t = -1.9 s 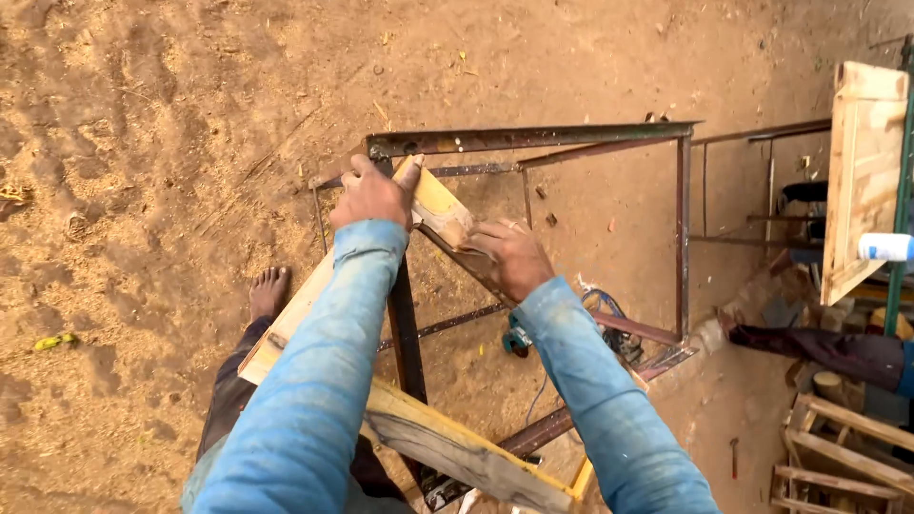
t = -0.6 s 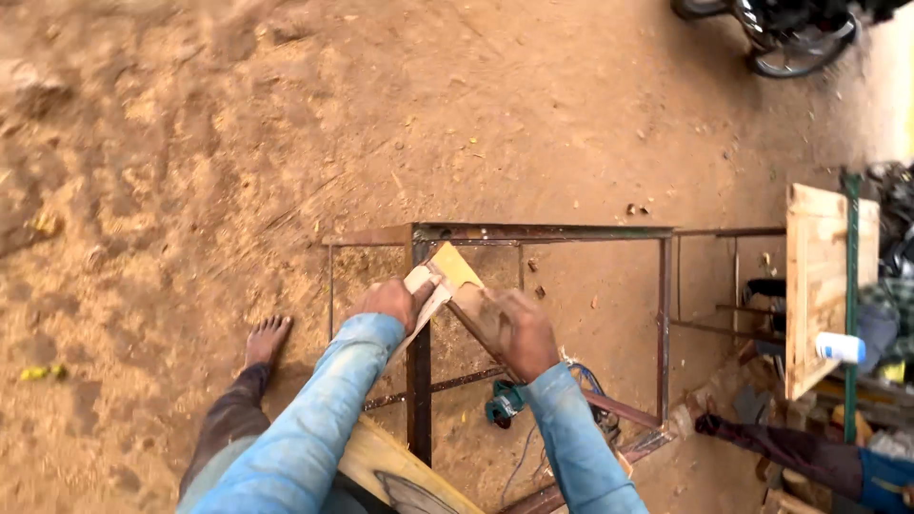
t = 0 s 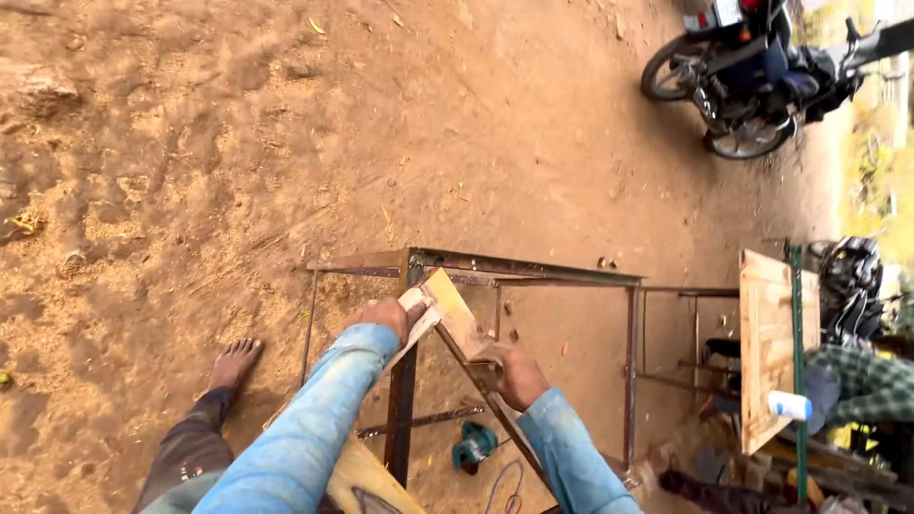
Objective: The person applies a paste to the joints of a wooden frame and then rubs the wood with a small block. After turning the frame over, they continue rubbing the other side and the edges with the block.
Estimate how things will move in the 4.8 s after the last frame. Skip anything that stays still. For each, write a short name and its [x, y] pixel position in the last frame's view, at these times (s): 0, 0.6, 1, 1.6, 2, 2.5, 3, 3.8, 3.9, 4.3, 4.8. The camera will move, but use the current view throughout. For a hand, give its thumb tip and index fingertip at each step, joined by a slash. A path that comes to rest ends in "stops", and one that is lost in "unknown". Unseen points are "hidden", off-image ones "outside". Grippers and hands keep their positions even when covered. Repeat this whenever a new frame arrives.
rectangular wooden frame: [451, 314] [445, 305] [448, 306] [426, 315] [428, 316] [411, 312] [408, 311] [418, 309] [419, 306] [412, 297] [412, 293]
small sanding block: [486, 357] [443, 324] [436, 322] [451, 314] [488, 331] [442, 302] [441, 299] [487, 278] [472, 275] [461, 283] [469, 287]
left hand: [424, 305]/[395, 318] [418, 303]/[396, 325] [414, 308]/[396, 327] [416, 305]/[400, 323] [409, 296]/[393, 314] [409, 341]/[367, 325] [405, 339]/[371, 336] [406, 342]/[369, 349] [409, 332]/[372, 328] [403, 326]/[369, 325] [400, 322]/[361, 317]
right hand: [483, 366]/[473, 348] [447, 342]/[444, 308] [442, 349]/[432, 318] [449, 334]/[441, 319] [472, 340]/[467, 326] [439, 312]/[436, 290] [454, 308]/[444, 294] [481, 285]/[476, 269] [471, 278]/[468, 266] [458, 293]/[446, 282] [484, 300]/[455, 282]

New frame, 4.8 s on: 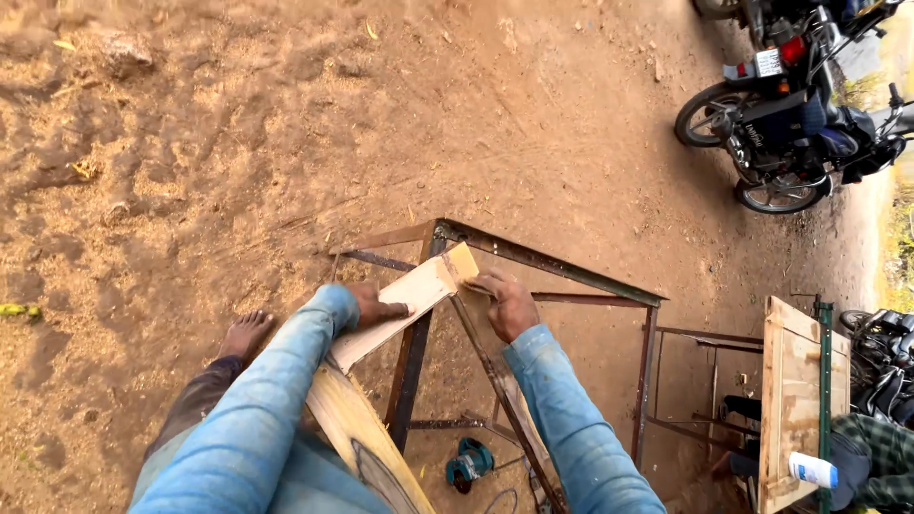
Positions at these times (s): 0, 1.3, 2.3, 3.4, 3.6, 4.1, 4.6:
small sanding block: [483, 286] [495, 260] [503, 281] [483, 332] [503, 343] [501, 362] [510, 344]
right hand: [496, 301]/[470, 279] [504, 267]/[487, 243] [496, 286]/[494, 270] [496, 343]/[473, 320] [499, 354]/[475, 340] [495, 357]/[486, 351] [509, 345]/[515, 350]

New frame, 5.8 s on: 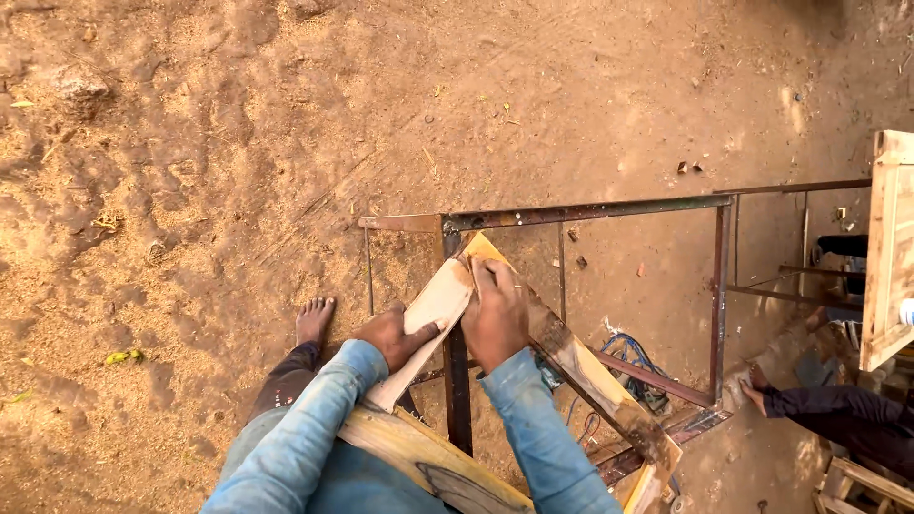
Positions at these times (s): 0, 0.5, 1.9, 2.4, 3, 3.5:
small sanding block: [483, 274] [489, 280] [527, 300] [462, 282] [486, 329] [473, 337]
left hand: [439, 327]/[400, 317] [437, 332]/[397, 325] [434, 326]/[395, 323] [437, 329]/[403, 324] [429, 304]/[405, 313] [422, 290]/[406, 305]
right hand: [475, 293]/[474, 260] [488, 290]/[480, 258] [522, 303]/[524, 285] [466, 294]/[472, 277] [480, 334]/[488, 313] [474, 364]/[465, 334]

